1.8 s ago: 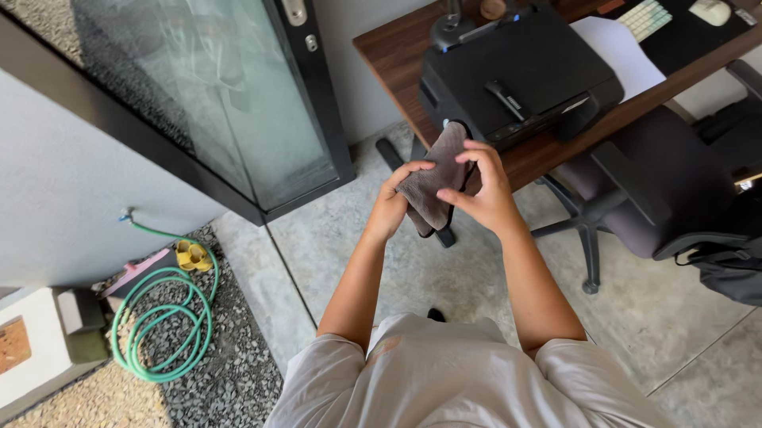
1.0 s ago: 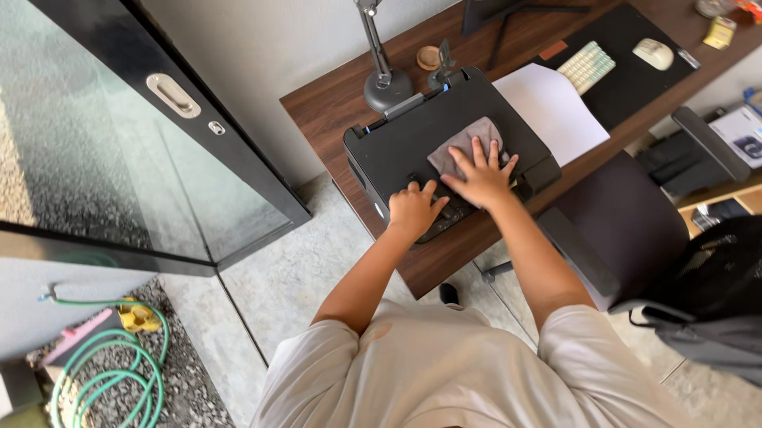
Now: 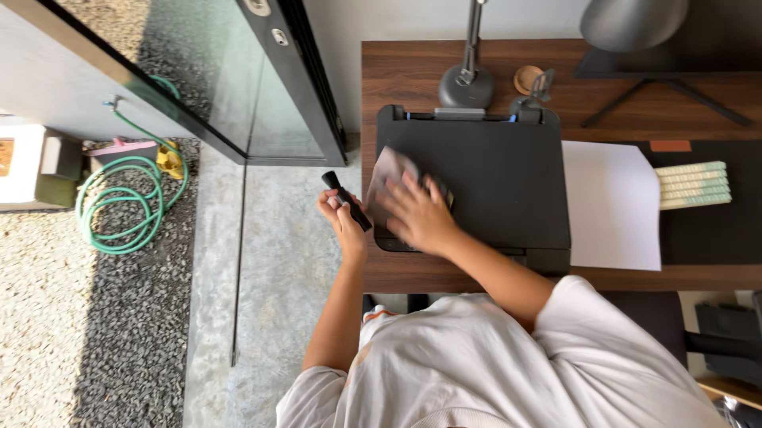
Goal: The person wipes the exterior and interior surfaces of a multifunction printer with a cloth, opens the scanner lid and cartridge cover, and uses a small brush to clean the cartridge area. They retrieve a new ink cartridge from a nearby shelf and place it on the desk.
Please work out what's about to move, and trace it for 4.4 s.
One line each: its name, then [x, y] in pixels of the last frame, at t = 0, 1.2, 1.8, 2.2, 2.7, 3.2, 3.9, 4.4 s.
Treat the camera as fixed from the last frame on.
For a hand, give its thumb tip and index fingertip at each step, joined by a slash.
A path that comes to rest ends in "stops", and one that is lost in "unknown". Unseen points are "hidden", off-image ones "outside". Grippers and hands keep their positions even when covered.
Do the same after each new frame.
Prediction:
gray-brown cleaning cloth: [398, 185] [451, 182] [562, 147] [531, 109] [604, 174] [596, 192] stops
small black brush: [346, 200] [385, 163] [435, 145] [428, 143] [431, 141] [468, 148] [499, 117] [412, 89]
left hand: [346, 201]/[335, 191] [395, 177]/[380, 165] [426, 168]/[414, 158] [422, 159]/[411, 150] [427, 155]/[414, 145] [458, 161]/[450, 150] [383, 117]/[377, 103] [388, 148]/[383, 126]
right hand: [395, 222]/[386, 196] [431, 215]/[435, 187] [543, 163]/[550, 147] [502, 133]/[507, 117] [590, 177]/[602, 164] [463, 173]/[474, 152] [499, 119]/[501, 111] [413, 95]/[416, 85]

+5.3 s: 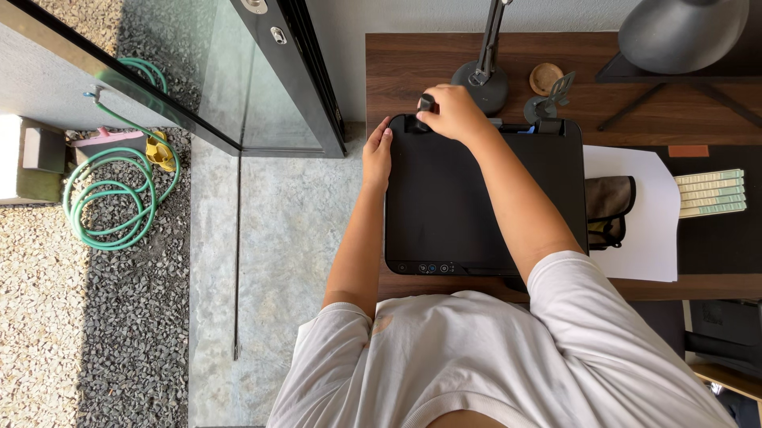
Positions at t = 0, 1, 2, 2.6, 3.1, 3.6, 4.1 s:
small black brush: [425, 109] [502, 104] [582, 102] [568, 107] [527, 100] [528, 75] [540, 91]
gray printer paper support: [488, 117] [488, 117] [488, 117] [488, 117] [488, 117] [488, 117] [522, 90]
left hand: [389, 130]/[389, 119] [385, 131]/[386, 120] [489, 126]/[491, 106] [490, 119]/[489, 100] [461, 103]/[468, 90] [461, 106]/[466, 104] [493, 103]/[491, 94]
right hand: [418, 116]/[423, 109] [494, 101]/[503, 93] [584, 96]/[588, 95] [565, 108]/[576, 103] [528, 101]/[528, 94] [513, 88]/[513, 83] [529, 104]/[530, 93]

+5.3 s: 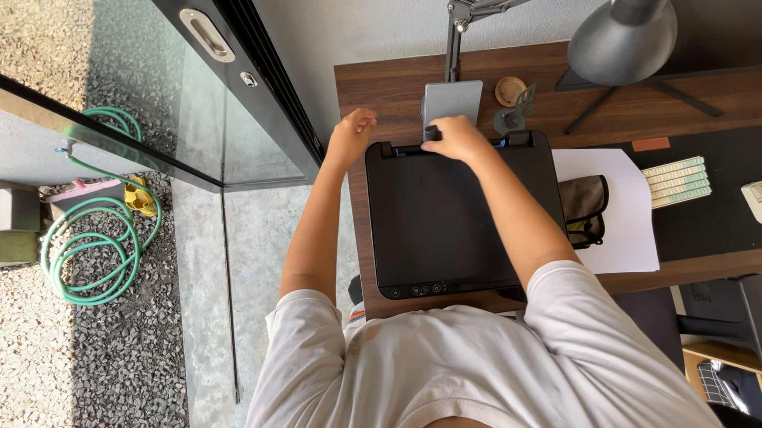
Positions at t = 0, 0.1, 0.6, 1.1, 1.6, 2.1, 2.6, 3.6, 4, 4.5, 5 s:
small black brush: [431, 134] [412, 134] [452, 127] [550, 106] [514, 118] [406, 234] [415, 227] [462, 240] [523, 244] [555, 230] [568, 185]
printer scanner lid: [462, 216] [462, 216] [462, 216] [462, 216] [462, 216] [462, 216] [462, 216] [462, 216] [462, 216] [423, 184] [436, 98]
left hand: [371, 124]/[372, 116] [379, 126]/[380, 118] [413, 132]/[416, 124] [453, 144]/[456, 134] [454, 151]/[456, 142] [370, 207]/[359, 185] [365, 224]/[350, 199] [360, 217]/[348, 197] [426, 240]/[432, 214] [417, 229]/[426, 221] [438, 63]/[442, 58]
right hand: [426, 148]/[433, 139] [404, 144]/[410, 140] [439, 136]/[445, 132] [532, 107]/[541, 109] [500, 121]/[508, 119] [396, 236]/[404, 228] [409, 220]/[422, 213] [465, 223]/[470, 225] [521, 229]/[524, 227] [554, 217]/[553, 216] [558, 165]/[563, 151]

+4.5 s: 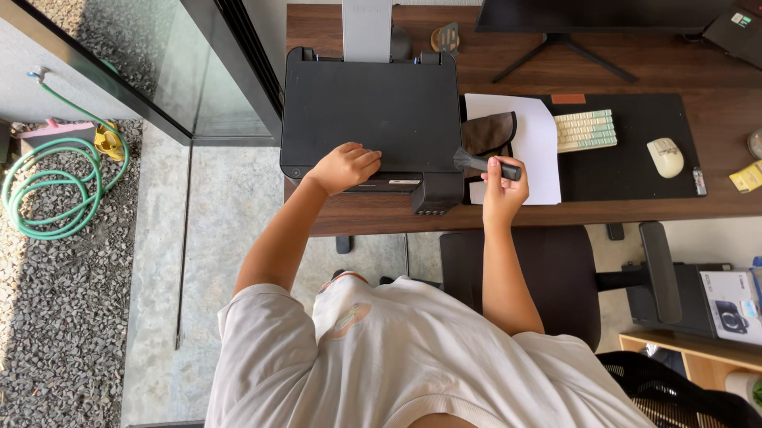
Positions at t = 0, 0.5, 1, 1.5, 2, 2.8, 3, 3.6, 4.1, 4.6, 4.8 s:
small black brush: [488, 165] [500, 113] [493, 77] hidden hidden [401, 107] [298, 156] [296, 127] [216, 63] stops
printer scanner lid: [370, 117] [384, 29] [399, 20] [385, 27] [385, 27] [385, 27] [385, 27] [427, 39] [449, 51] [446, 57] [447, 58]
left hand: [368, 169]/[376, 161] outside outside [283, 137]/[294, 130] [285, 152]/[298, 149] [287, 160]/[279, 144] [285, 157]/[287, 148] [313, 7]/outside [316, 7]/[325, 1] stops
right hand: [493, 160]/[494, 161] [500, 111]/[505, 97] [490, 92]/[495, 79] [475, 146]/[475, 155] [476, 158]/[468, 167] [418, 124]/[425, 115] [323, 166]/[323, 157] [332, 140]/[336, 123] outside [320, 4]/[316, 2] [324, 6]/[321, 5]

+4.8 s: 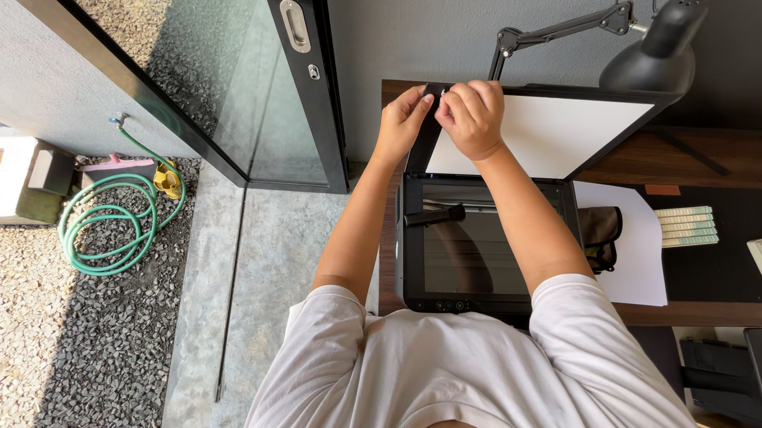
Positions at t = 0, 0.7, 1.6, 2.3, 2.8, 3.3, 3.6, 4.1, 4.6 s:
small black brush: [435, 216] [435, 216] [473, 106] [434, 161] [452, 130] [485, 129] [620, 149] [595, 163] [495, 159]
printer scanner lid: [533, 134] [529, 128] [536, 129] [532, 131] [539, 128] [532, 123] [528, 122] [528, 123] [508, 123]
left hand: [429, 97]/[435, 90] [416, 126]/[413, 106] [424, 92]/[419, 118] [421, 97]/[432, 115] [421, 93]/[425, 115] [415, 92]/[424, 114] [413, 89]/[411, 116] [412, 93]/[412, 118] [389, 146]/[385, 134]
right hand: [446, 97]/[447, 98] [336, 177]/[320, 151] [456, 104]/[472, 91] [423, 156]/[431, 144] [437, 138]/[450, 128] [465, 132]/[469, 130] [621, 135]/[621, 141] [584, 145]/[587, 152] [478, 163]/[497, 153]

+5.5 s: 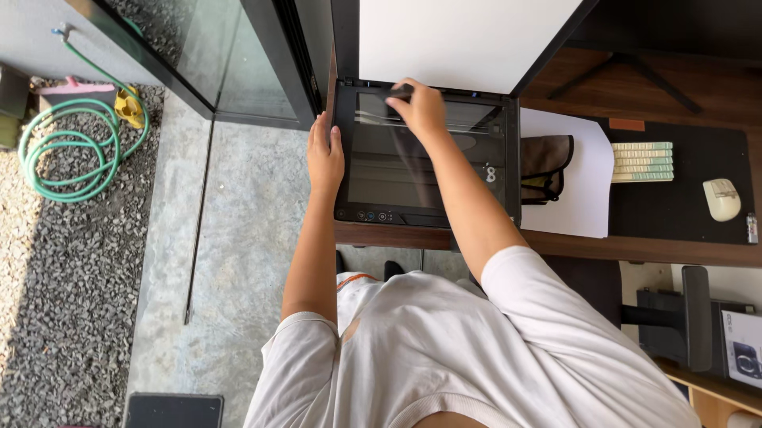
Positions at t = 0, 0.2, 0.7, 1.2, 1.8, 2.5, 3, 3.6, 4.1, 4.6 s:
small black brush: [399, 93] [428, 80] [357, 106] [364, 84] [339, 176] [446, 184] [427, 202] [451, 209] [382, 197] [463, 208]
left hand: [333, 128]/[323, 114] [328, 130]/[318, 116] [310, 131]/[316, 119] [286, 149]/[329, 133] [267, 153]/[309, 136] [317, 155]/[321, 145] [330, 151]/[332, 136] [335, 150]/[336, 135] [335, 150]/[336, 136] [330, 160]/[327, 145]
right hand: [389, 102]/[399, 91] [418, 94]/[428, 86] [349, 124]/[355, 111] [355, 91]/[366, 86] [334, 186]/[336, 167] [444, 196]/[468, 192] [421, 204]/[439, 209] [441, 208]/[454, 210] [372, 202]/[383, 198] [452, 201]/[466, 203]

